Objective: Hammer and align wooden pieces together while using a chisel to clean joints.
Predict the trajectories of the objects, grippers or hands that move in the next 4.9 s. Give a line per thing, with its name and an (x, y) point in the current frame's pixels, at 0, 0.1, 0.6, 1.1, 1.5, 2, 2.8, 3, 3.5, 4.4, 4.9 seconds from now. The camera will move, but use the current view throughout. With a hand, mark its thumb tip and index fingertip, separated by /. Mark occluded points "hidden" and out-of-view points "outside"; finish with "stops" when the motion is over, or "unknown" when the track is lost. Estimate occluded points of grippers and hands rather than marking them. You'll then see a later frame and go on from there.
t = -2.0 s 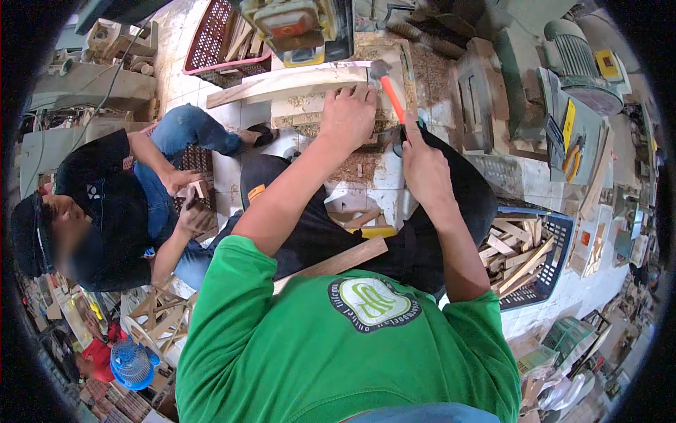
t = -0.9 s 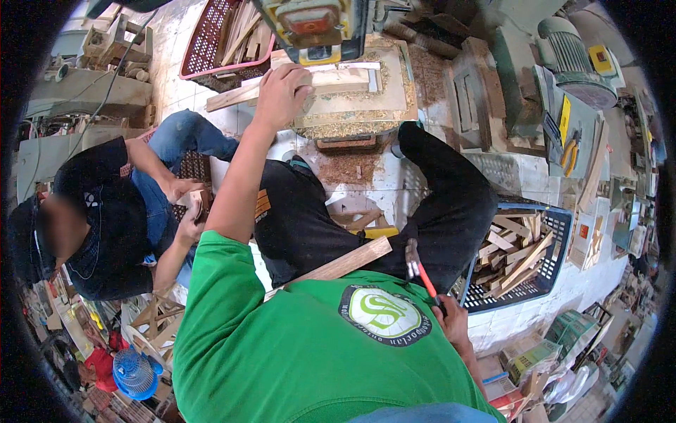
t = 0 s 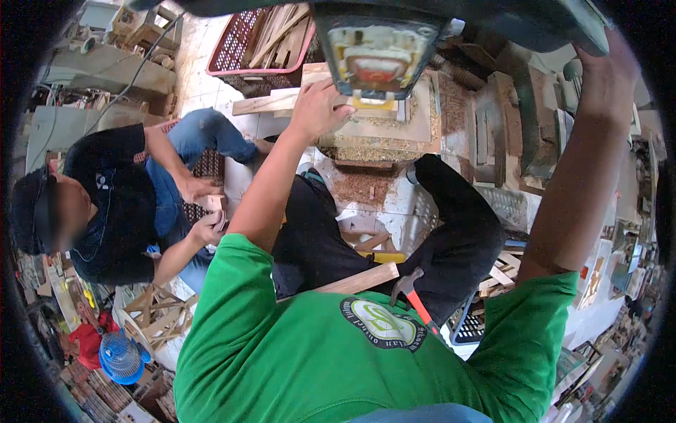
curved pale wooden strip: (290, 103) (289, 104) (290, 105) (293, 103) (296, 102) (290, 105) (296, 103) (293, 102) (297, 102) (296, 102) (311, 99)
machine feed lever with black grip: hidden hidden (518, 107) (526, 96) (519, 110) (519, 112) (516, 109) (516, 108) (518, 114) stops
left hand: (349, 112)/(347, 92) (344, 114)/(342, 94) (348, 112)/(344, 93) (350, 110)/(347, 93) (348, 111)/(345, 95) (347, 110)/(343, 91) (350, 111)/(345, 95) (355, 111)/(342, 97) (349, 112)/(347, 95) (352, 112)/(346, 97) (534, 271)/(565, 192)
right hand: (594, 38)/(571, 17) (611, 45)/(583, 17) (564, 179)/(555, 176) (578, 157)/(565, 165) (554, 170)/(541, 178) (541, 169)/(534, 172) (556, 173)/(544, 179) (557, 171)/(545, 175) (556, 170)/(545, 175) (578, 197)/(549, 163) (579, 230)/(575, 163)

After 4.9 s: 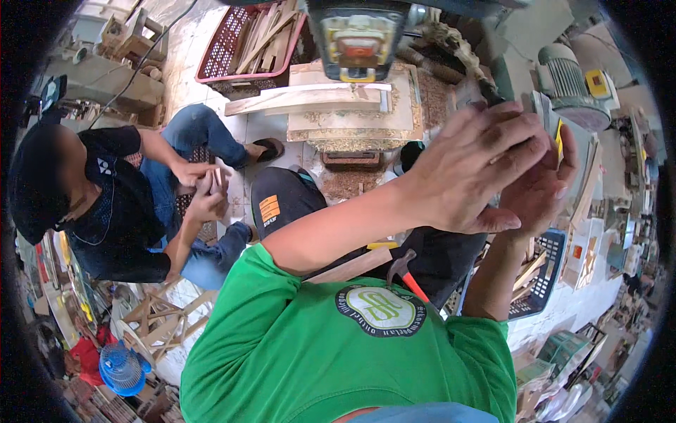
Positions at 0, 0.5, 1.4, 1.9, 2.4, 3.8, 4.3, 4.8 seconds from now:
claw hammer with orange handle: (415, 288) (414, 290) (401, 124) (392, 124) (395, 116) (427, 301) (358, 224) (185, 123)
curved pale wooden strip: (303, 99) (303, 99) (303, 99) (303, 99) (303, 99) (299, 98) (291, 99) (275, 102)
machine feed lever with black grip: (488, 90) (484, 90) (505, 99) hidden hidden hidden hidden hidden
left hand: (521, 227)/(539, 149) (517, 219)/(522, 168) (508, 211)/(509, 181) (530, 200)/(518, 168) (363, 117)/(359, 113) (342, 104)/(340, 88) (347, 103)/(346, 88) (349, 85)/(347, 66)
right hand: (559, 186)/(549, 130) (420, 314)/(432, 299) (405, 146)/(409, 123) (379, 132)/(377, 113) (396, 144)/(395, 141) (428, 321)/(435, 314) (386, 258)/(380, 221) (233, 96)/(231, 96)

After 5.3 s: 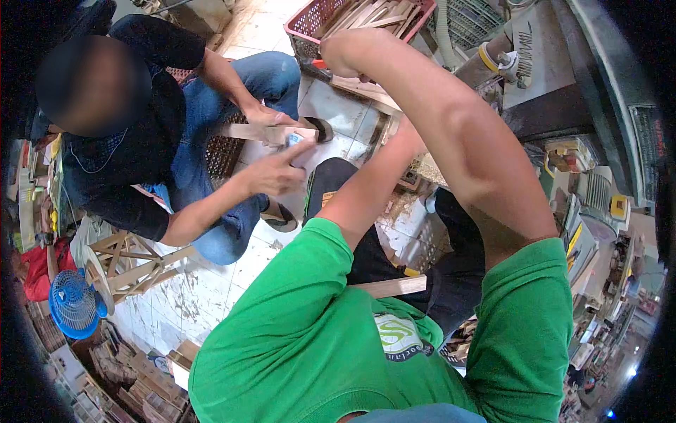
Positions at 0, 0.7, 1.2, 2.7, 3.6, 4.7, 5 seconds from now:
claw hammer with orange handle: (320, 65) hidden hidden (441, 318) stops
curved pale wooden strip: (372, 93) (358, 91) hidden (402, 105) (412, 111) (418, 115) (418, 115)
left hand: (459, 124)/(458, 101) (460, 127)/(461, 108) (442, 137)/(447, 122) (435, 135)/(436, 124) (433, 131)/(437, 116) (434, 176)/(435, 167) (457, 171)/(456, 174)
right hand: (356, 62)/(350, 67) (339, 71)/(331, 67) (327, 79)/(322, 77) (622, 241)/(613, 234) unknown

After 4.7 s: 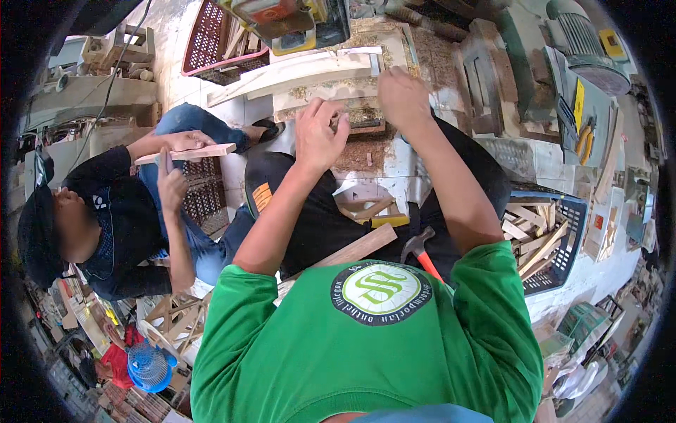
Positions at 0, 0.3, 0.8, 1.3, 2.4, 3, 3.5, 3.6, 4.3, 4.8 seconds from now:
claw hammer with orange handle: (430, 268) (430, 268) (430, 268) (430, 268) (425, 277) (472, 148) (406, 73) (409, 69) (407, 73) (417, 73)
small nail: hidden (369, 99) (312, 91) (354, 74) hidden hidden hidden hidden hidden hidden
left hand: (344, 118)/(340, 108) (363, 98)/(366, 100) (322, 88)/(324, 92) (360, 76)/(358, 77) (361, 65)/(357, 64) (368, 64)/(364, 66) (376, 64)/(371, 65) (377, 63)/(371, 64) (375, 81)/(373, 73) (372, 83)/(372, 74)
right hand: (386, 91)/(385, 85) (372, 102)/(375, 99) (357, 78)/(357, 56) (438, 157)/(441, 142) (442, 306)/(447, 295) (472, 198)/(478, 168) (431, 123)/(425, 85) (432, 120)/(427, 82) (428, 126)/(426, 86) (426, 125)/(429, 92)

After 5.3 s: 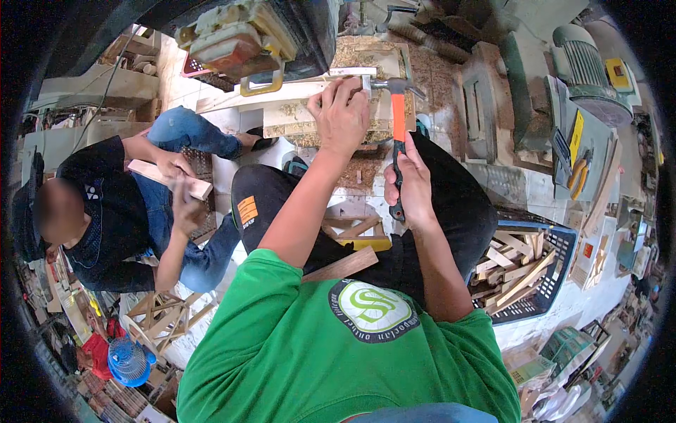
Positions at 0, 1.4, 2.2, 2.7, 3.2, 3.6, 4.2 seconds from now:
claw hammer with orange handle: (399, 129) (405, 104) (396, 102) (398, 108) (422, 286) (421, 300) (420, 296)
left hand: (364, 104)/(364, 96) (366, 99)/(363, 96) (365, 102)/(363, 96) (362, 101)/(362, 94) (340, 119)/(342, 113) (355, 114)/(356, 103) (360, 118)/(358, 115)
right hand: (401, 156)/(406, 134) (409, 155)/(417, 118) (406, 154)/(412, 117) (413, 160)/(417, 123) (428, 317)/(437, 305) (427, 305)/(436, 295) (393, 146)/(390, 136)

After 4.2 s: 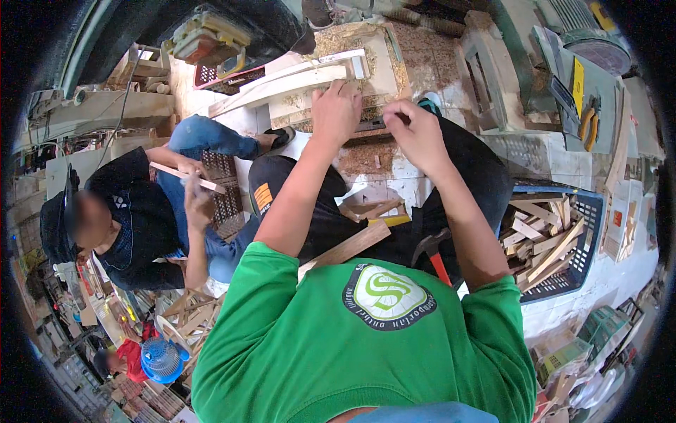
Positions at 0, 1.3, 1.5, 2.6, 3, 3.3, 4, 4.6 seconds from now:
small nail: hidden (380, 113) (384, 116) hidden hidden (357, 114) (364, 138) (369, 117)
left hand: (358, 99)/(356, 97) (373, 108)/(378, 117) (376, 113)/(382, 121) (328, 131)/(328, 131) (336, 111)/(335, 110) (353, 118)/(355, 117) (363, 134)/(363, 138) (336, 102)/(337, 106)
right hand: (390, 118)/(386, 109) (383, 110)/(380, 107) (390, 109)/(385, 110) (396, 113)/(391, 109) (386, 109)/(384, 103) (363, 115)/(361, 104) (365, 137)/(365, 140) (371, 118)/(371, 121)

